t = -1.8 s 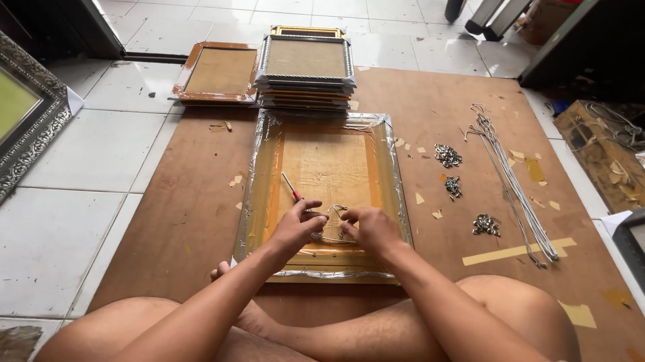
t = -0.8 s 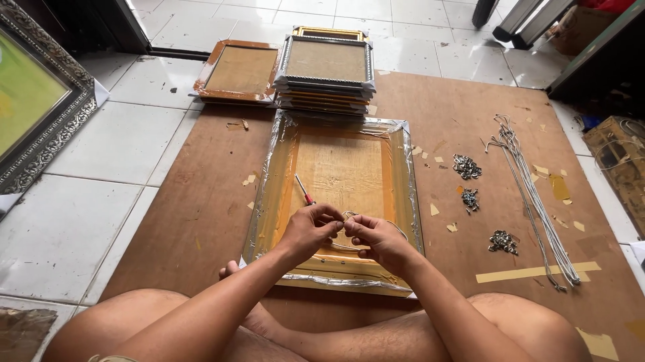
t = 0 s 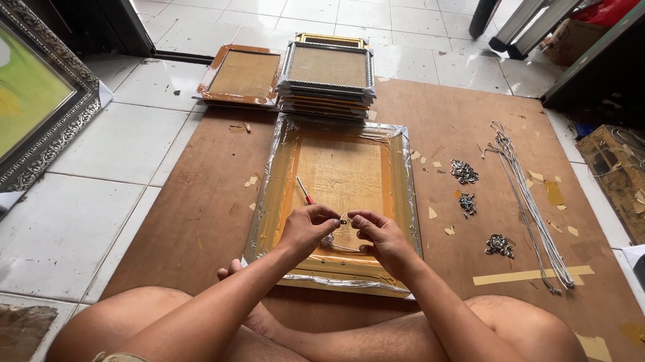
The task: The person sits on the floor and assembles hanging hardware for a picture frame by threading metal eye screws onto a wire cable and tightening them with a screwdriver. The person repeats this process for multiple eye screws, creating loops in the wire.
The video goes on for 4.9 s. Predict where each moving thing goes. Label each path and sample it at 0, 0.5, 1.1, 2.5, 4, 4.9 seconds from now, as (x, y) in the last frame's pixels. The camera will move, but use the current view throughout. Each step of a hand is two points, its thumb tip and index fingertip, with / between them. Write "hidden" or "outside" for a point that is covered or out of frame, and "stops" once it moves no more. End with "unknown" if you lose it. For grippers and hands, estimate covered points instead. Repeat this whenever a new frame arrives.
right hand: (354, 216)/(349, 214) (347, 222)/(346, 214) (342, 228)/(342, 217) (340, 230)/(338, 224) (345, 227)/(346, 226) (347, 229)/(342, 230)

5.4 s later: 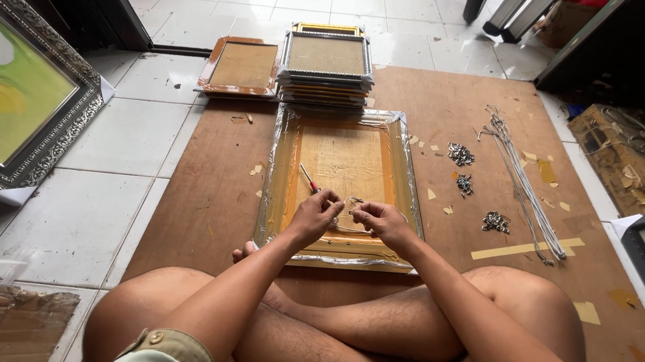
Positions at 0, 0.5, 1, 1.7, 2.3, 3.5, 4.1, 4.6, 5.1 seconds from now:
white hanging cord: (361, 218) (361, 218) (361, 218) (361, 218) (361, 218) (361, 218) (361, 218) (391, 205) (353, 211)
small metal ring hanger: (352, 212) (415, 208) (506, 213) hidden hidden hidden hidden hidden hidden
small metal ring hanger: hidden hidden hidden (510, 210) (364, 215) (347, 213) (351, 212) (351, 208) (344, 209)
left hand: (345, 205)/(343, 208) (335, 191)/(344, 194) (343, 208)/(346, 205) (341, 207)/(341, 203) (325, 226)/(333, 216) (343, 221)/(348, 207) (346, 213)/(342, 199) (350, 212)/(343, 202) (343, 217)/(344, 206)
right hand: (354, 212)/(352, 215) (420, 210)/(419, 207) (507, 214)/(509, 211) (513, 210)/(511, 203) (366, 220)/(364, 216) (350, 214)/(346, 212) (356, 212)/(358, 214) (354, 206)/(353, 206) (353, 206)/(351, 201)

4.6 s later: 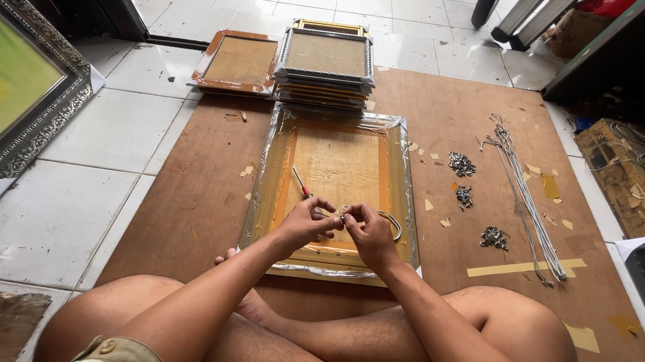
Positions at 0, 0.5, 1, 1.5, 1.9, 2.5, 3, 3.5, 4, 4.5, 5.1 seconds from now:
white hanging cord: (383, 218) (343, 223) (340, 221) (338, 229) (339, 229) (339, 230) (339, 231) (335, 224) (342, 207) (341, 216) (359, 199)
small metal ring hanger: (342, 218) (335, 218) (335, 218) (336, 218) (335, 218) (337, 221) (339, 222) (334, 218) (312, 206) stops
left hand: (340, 222)/(334, 211) (333, 227)/(334, 216) (332, 225)/(333, 207) (336, 223)/(333, 204) (333, 225)/(333, 203) (333, 222)/(321, 193) (338, 228)/(330, 203) (331, 220)/(321, 200) (309, 207)/(300, 191) (311, 209)/(307, 196) (305, 208)/(299, 194)
right hand: (344, 217)/(343, 216) (343, 217)/(341, 211) (342, 218)/(336, 205) (341, 222)/(340, 217) (336, 222)/(339, 219) (341, 221)/(343, 229) (341, 224)/(343, 231) (339, 220)/(344, 227) (378, 205)/(371, 215) (392, 191)/(400, 201) (409, 194)/(412, 202)

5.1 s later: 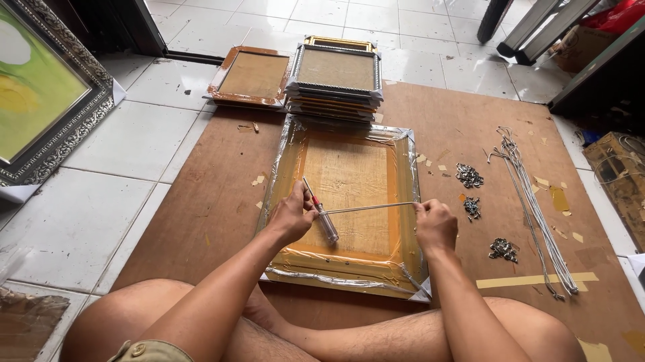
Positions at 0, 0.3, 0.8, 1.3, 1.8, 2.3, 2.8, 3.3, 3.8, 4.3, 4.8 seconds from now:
white hanging cord: (368, 207) (364, 219) (410, 215) (406, 224) stops
left hand: (315, 215)/(310, 201) (320, 219)/(318, 204) (330, 224)/(324, 205) (328, 237)/(335, 224) (341, 231)/(342, 210) (346, 227)/(351, 208) (353, 230)/(348, 212) (350, 231)/(353, 215) (349, 233)/(348, 217) stops
right hand: (417, 204)/(420, 212) (374, 227)/(377, 203) (377, 225)/(376, 226) (372, 252)/(352, 226) (354, 236)/(353, 220) (354, 226)/(354, 224) (351, 227)/(352, 223) stops

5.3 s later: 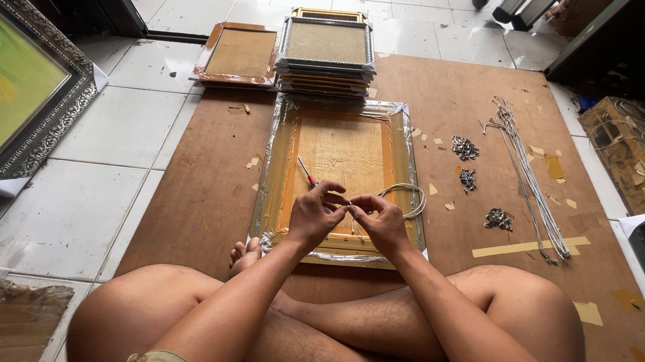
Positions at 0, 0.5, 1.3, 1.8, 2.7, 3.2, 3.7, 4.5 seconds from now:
left hand: (347, 210)/(346, 193) (346, 205)/(338, 188) (348, 208)/(338, 189) (348, 205)/(335, 189) (342, 207)/(328, 187) (347, 208)/(331, 189) (339, 210)/(328, 189) (340, 213)/(329, 195)

